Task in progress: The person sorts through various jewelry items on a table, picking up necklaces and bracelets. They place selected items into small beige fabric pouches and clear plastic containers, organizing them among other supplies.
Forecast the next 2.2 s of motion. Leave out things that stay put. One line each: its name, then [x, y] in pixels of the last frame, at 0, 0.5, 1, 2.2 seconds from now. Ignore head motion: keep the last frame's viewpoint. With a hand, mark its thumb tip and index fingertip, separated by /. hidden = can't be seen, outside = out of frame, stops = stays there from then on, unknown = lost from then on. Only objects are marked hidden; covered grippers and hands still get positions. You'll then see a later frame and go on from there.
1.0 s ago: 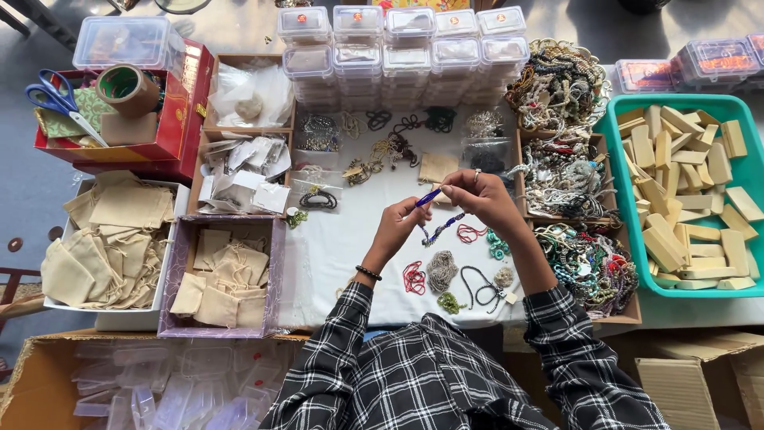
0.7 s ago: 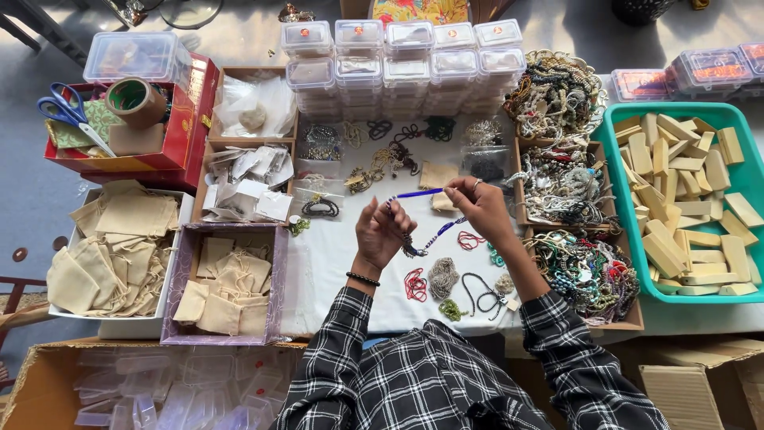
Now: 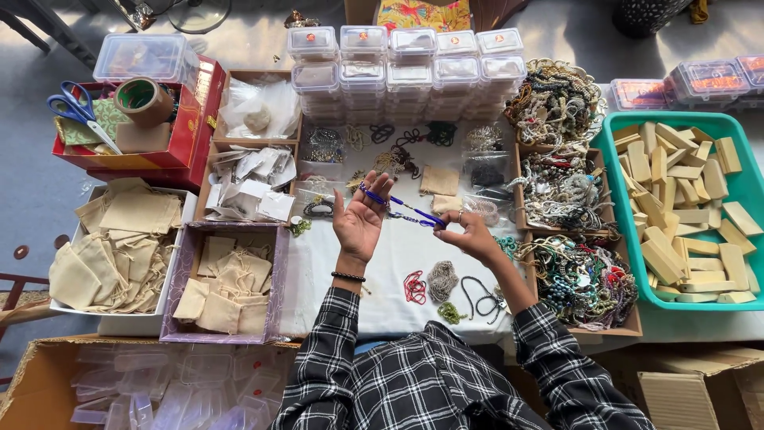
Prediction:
blue beaded necklace: [405, 210] [432, 217] [406, 212] [411, 229]
left hand: [334, 189]/[374, 172] [399, 189]/[437, 215] [365, 179]/[405, 180] [398, 210]/[415, 221]
right hand: [438, 236]/[437, 231] [437, 204]/[427, 193] [419, 223]/[416, 218] [418, 229]/[416, 221]

